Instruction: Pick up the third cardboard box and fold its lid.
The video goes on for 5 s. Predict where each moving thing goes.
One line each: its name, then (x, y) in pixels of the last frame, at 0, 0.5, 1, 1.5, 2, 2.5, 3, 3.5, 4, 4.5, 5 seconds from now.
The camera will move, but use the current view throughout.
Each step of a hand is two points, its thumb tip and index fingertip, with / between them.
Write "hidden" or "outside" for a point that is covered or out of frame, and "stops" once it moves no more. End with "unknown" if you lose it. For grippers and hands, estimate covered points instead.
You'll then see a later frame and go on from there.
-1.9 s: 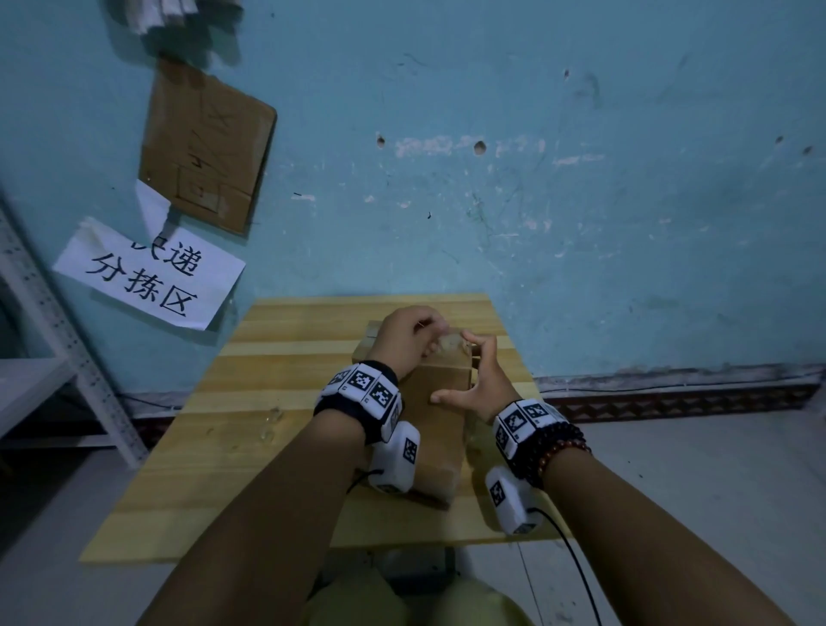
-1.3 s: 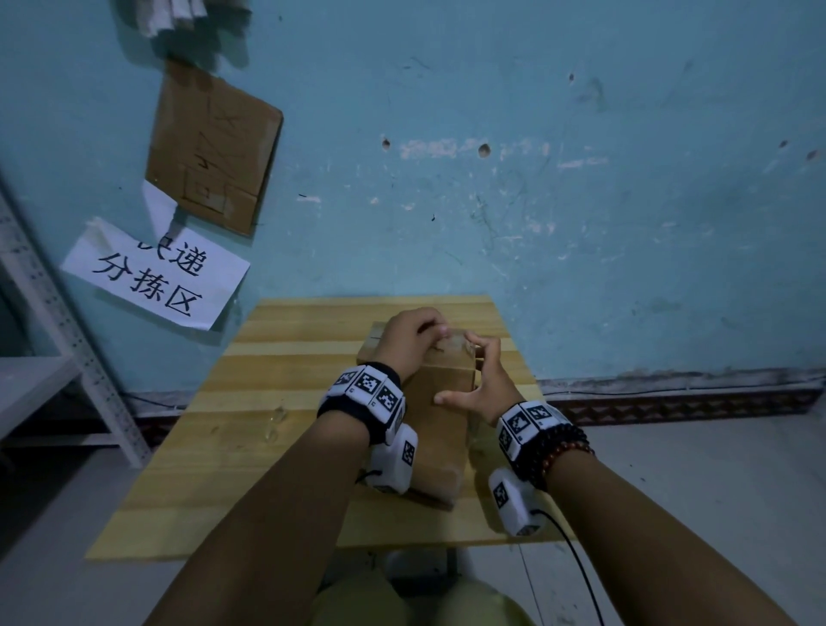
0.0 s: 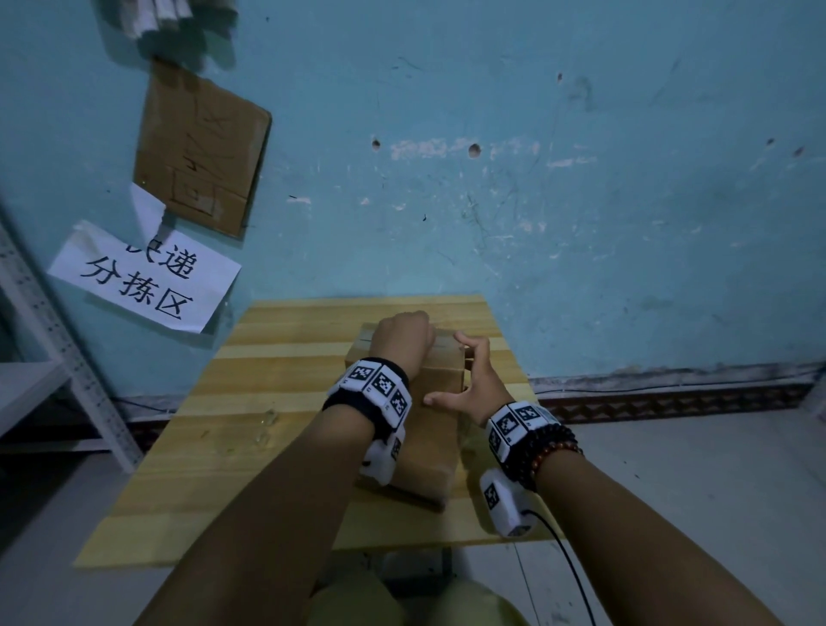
left hand: (425, 321)/(416, 328) (439, 331)/(431, 347) (440, 342)/(424, 350) (433, 328)/(422, 332) (419, 327)/(414, 325) (428, 335)/(403, 333) (421, 329)/(409, 333) (406, 327)/(399, 328) (426, 324)/(415, 328) (429, 336)/(398, 332) (409, 326)/(401, 330)

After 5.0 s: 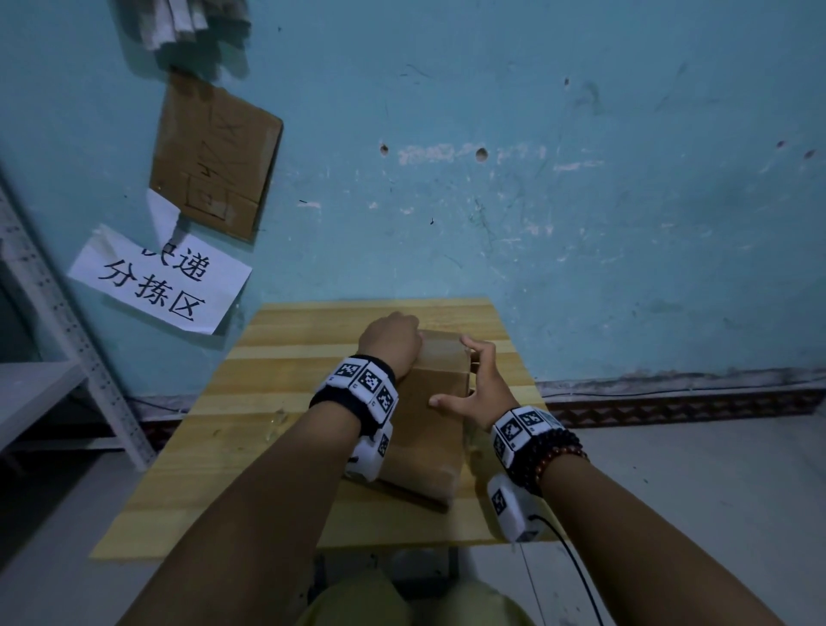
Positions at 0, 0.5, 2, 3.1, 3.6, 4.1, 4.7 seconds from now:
left hand: (417, 328)/(408, 332) (424, 335)/(411, 334) (408, 333)/(396, 350) (414, 327)/(406, 333) (408, 335)/(390, 337) (403, 335)/(382, 332) (388, 334)/(382, 332)
right hand: (430, 399)/(462, 340) (430, 401)/(462, 341) (430, 401)/(463, 340) (431, 401)/(463, 339) (431, 390)/(449, 333) (388, 389)/(414, 322) (386, 389)/(414, 326)

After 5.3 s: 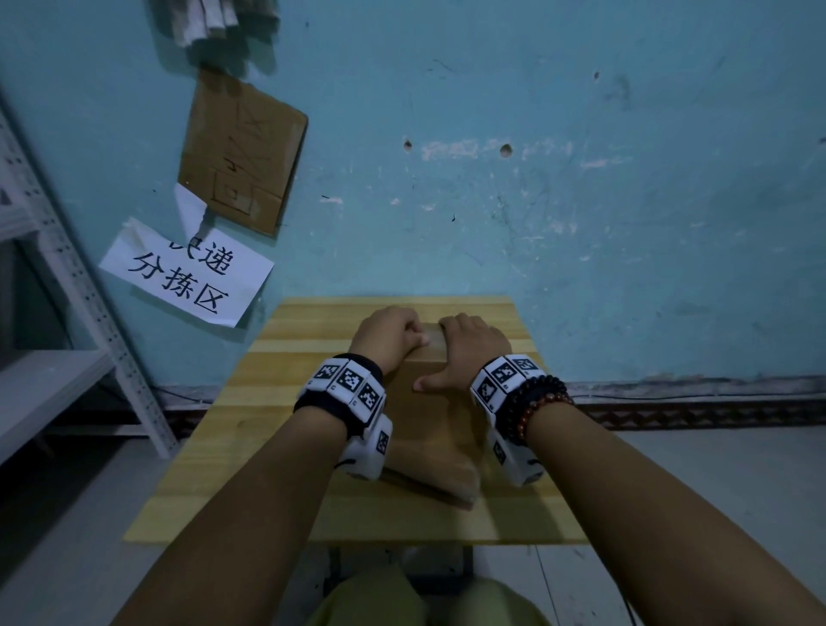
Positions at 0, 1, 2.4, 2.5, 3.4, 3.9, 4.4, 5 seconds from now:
left hand: (426, 335)/(421, 334) (424, 341)/(409, 338) (413, 336)/(400, 345) (409, 336)/(396, 348) (414, 335)/(390, 335) (410, 330)/(399, 336) (396, 329)/(390, 332) (413, 336)/(390, 332)

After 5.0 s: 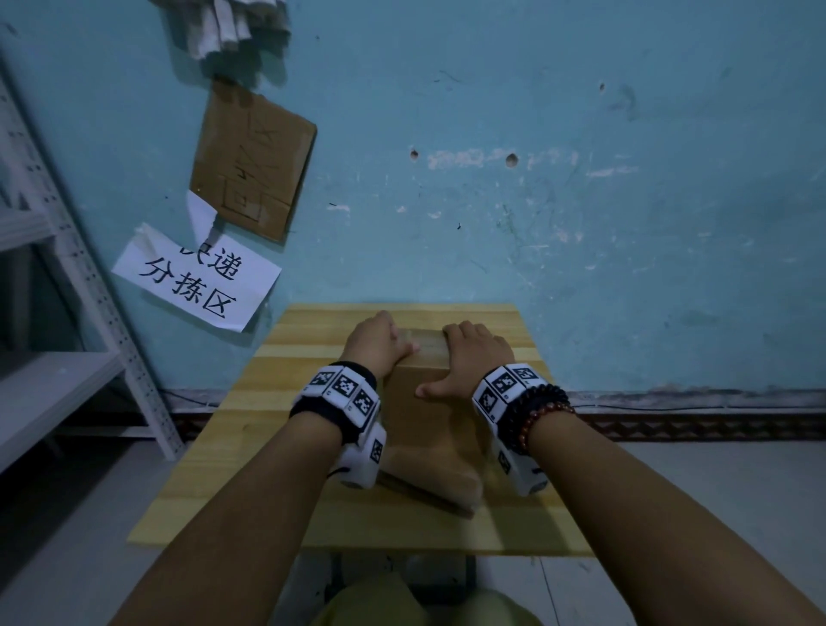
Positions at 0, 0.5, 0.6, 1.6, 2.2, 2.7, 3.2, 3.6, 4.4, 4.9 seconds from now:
left hand: (416, 344)/(394, 339) (407, 331)/(393, 335) (406, 330)/(395, 333) (408, 333)/(393, 327) (392, 332)/(387, 341) (391, 334)/(388, 332) (400, 331)/(399, 329) (396, 350)/(402, 350) (390, 346)/(399, 346) (399, 344)/(401, 350)
right hand: (413, 388)/(445, 332) (414, 387)/(447, 332) (414, 388)/(447, 332) (415, 389)/(445, 333) (414, 389)/(445, 333) (418, 394)/(442, 333) (387, 395)/(402, 332) stops

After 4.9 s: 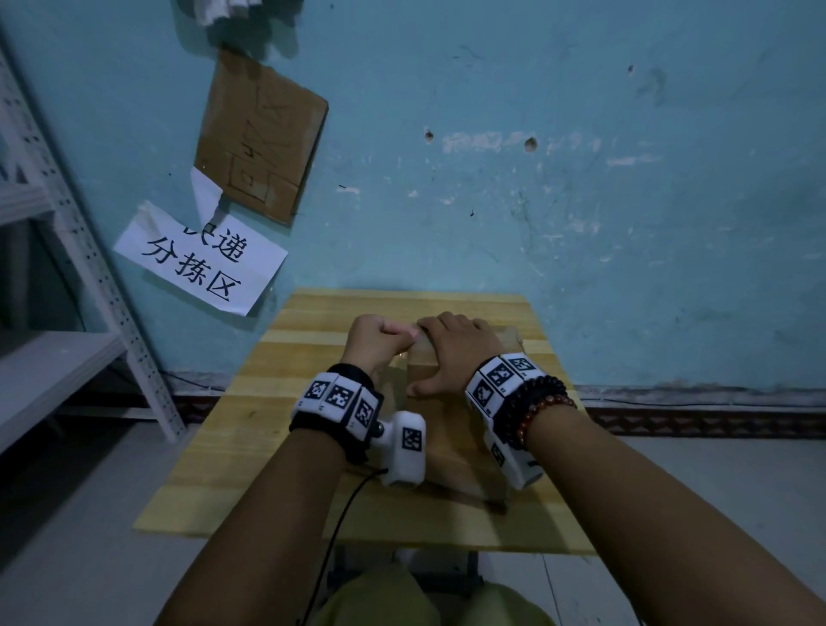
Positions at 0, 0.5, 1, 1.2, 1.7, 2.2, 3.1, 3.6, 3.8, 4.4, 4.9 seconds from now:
left hand: (415, 334)/(417, 340) (408, 338)/(397, 340) (402, 345)/(407, 352) (405, 337)/(418, 344) (402, 339)/(401, 348) (405, 344)/(403, 349) (401, 342)/(402, 354) (404, 346)/(399, 364) (402, 353)/(401, 361) (404, 344)/(406, 354) (400, 365)/(399, 365)

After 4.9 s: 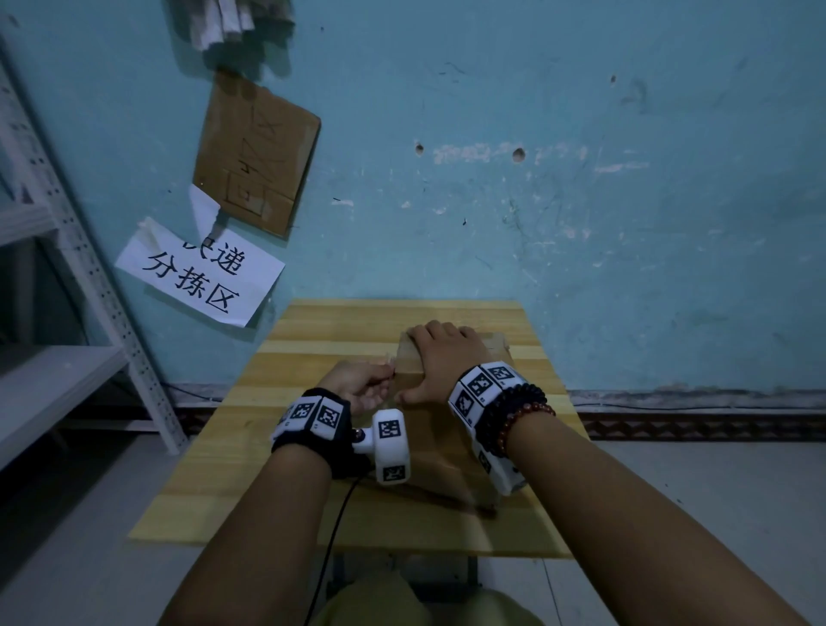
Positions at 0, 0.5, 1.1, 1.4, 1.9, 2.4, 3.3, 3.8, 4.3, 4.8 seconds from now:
left hand: (390, 373)/(388, 373) (387, 367)/(389, 371) (391, 368)/(393, 373) (391, 367)/(391, 374) (386, 373)/(389, 378) (390, 374)/(391, 378) (392, 371)/(396, 381) (395, 359)/(390, 388) (389, 354)/(385, 374) (387, 378)/(390, 361)

